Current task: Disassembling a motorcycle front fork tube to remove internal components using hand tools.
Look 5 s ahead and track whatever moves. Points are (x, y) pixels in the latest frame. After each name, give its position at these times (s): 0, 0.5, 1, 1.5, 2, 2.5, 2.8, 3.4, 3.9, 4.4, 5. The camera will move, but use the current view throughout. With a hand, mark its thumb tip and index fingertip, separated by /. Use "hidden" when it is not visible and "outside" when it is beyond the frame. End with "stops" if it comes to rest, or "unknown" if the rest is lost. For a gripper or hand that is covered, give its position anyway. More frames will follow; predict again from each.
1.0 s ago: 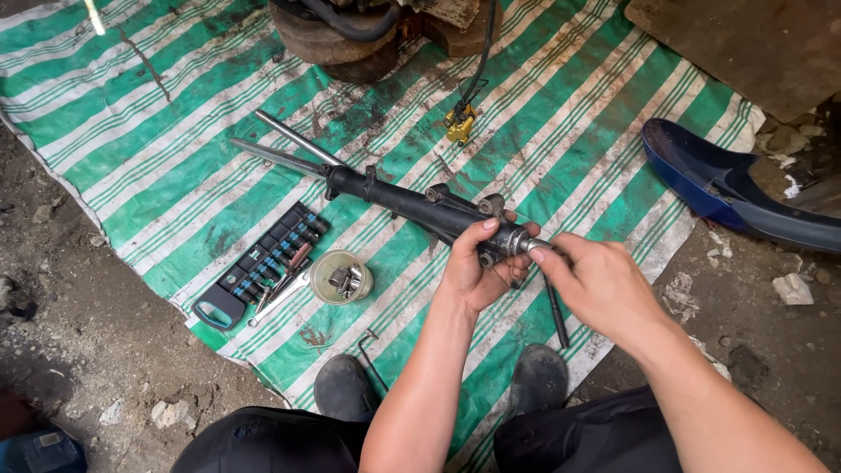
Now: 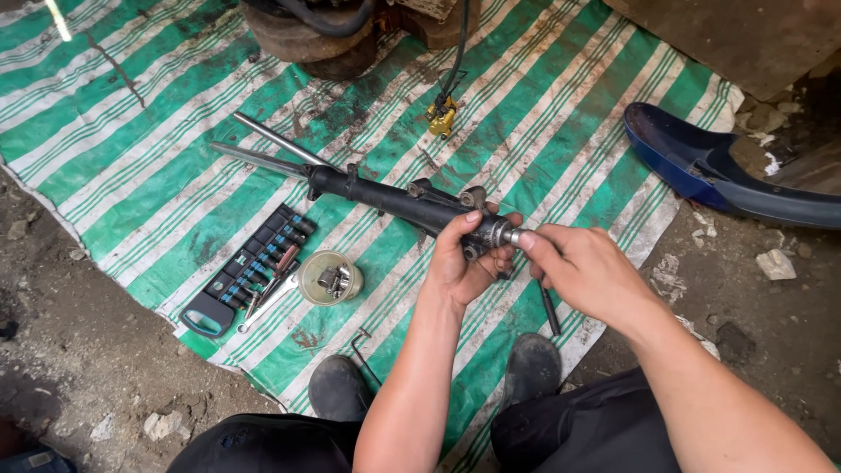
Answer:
right hand: (529, 249)/(532, 258) (526, 259)/(528, 245) (526, 269)/(523, 239) (528, 250)/(528, 261) (528, 258)/(526, 246) (528, 264)/(525, 241) (520, 260)/(528, 237) (529, 257)/(529, 245) (528, 267)/(528, 238) (526, 272)/(527, 237) (526, 257)/(527, 244)

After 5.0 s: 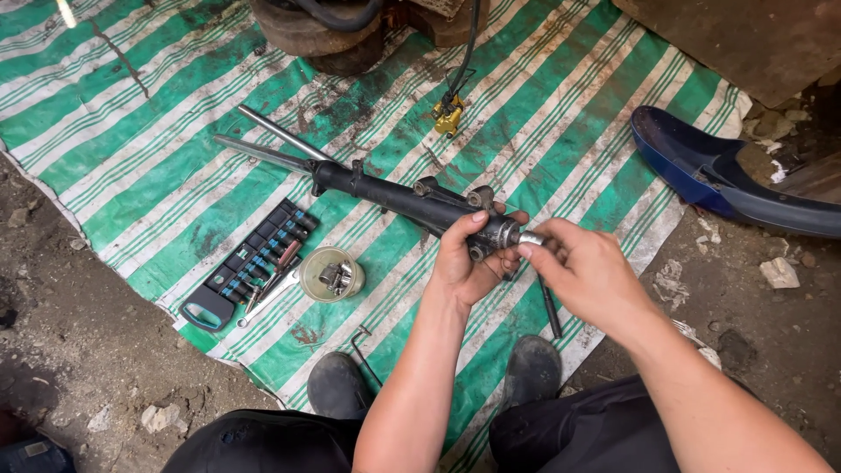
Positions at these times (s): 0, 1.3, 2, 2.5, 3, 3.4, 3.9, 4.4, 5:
black and chrome fork leg: (376, 191) (372, 189) (372, 187) (374, 186) (379, 199) (368, 200) (320, 206) (319, 203) (364, 235)
silver hex bit socket with bolt: (530, 239) (540, 239) (565, 237) (571, 228) (551, 215) (563, 200) (534, 228) (530, 235) (550, 217)
left hand: (480, 215)/(499, 208) (480, 215)/(499, 206) (480, 214)/(500, 205) (481, 212)/(501, 202) (490, 228)/(509, 226) (460, 246)/(486, 224) (375, 279)/(391, 236) (387, 265)/(402, 232) (492, 305)/(482, 313)
right hand: (534, 256)/(535, 243) (549, 257)/(539, 233) (573, 255)/(568, 236) (593, 228)/(578, 220) (583, 212)/(567, 201) (587, 215)/(570, 188) (564, 237)/(543, 217) (558, 242)/(536, 223) (577, 211)/(546, 207)

